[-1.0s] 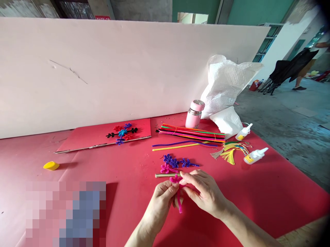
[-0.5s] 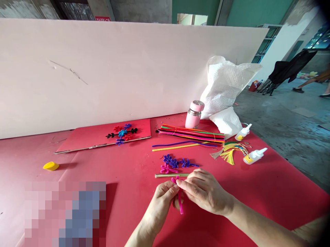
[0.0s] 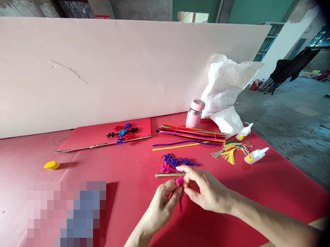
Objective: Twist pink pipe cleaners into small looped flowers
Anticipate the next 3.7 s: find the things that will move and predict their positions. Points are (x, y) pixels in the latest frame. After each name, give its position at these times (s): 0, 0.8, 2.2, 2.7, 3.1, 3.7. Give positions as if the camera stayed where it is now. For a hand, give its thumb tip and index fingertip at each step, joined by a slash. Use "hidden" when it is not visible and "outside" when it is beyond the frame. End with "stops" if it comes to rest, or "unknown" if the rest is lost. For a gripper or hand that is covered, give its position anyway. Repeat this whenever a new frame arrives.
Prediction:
pink pipe cleaner flower: (180, 185) (178, 182) (179, 190) (181, 192) (175, 185) (176, 180)
left hand: (183, 189)/(185, 198) (180, 186)/(180, 198) (183, 193)/(185, 202) (191, 198)/(187, 208) (183, 186)/(183, 198) (178, 181)/(185, 186)
right hand: (188, 189)/(177, 172) (187, 189)/(173, 182) (184, 188)/(178, 168) (183, 190)/(166, 171) (177, 174)/(169, 157) (182, 176)/(181, 162)

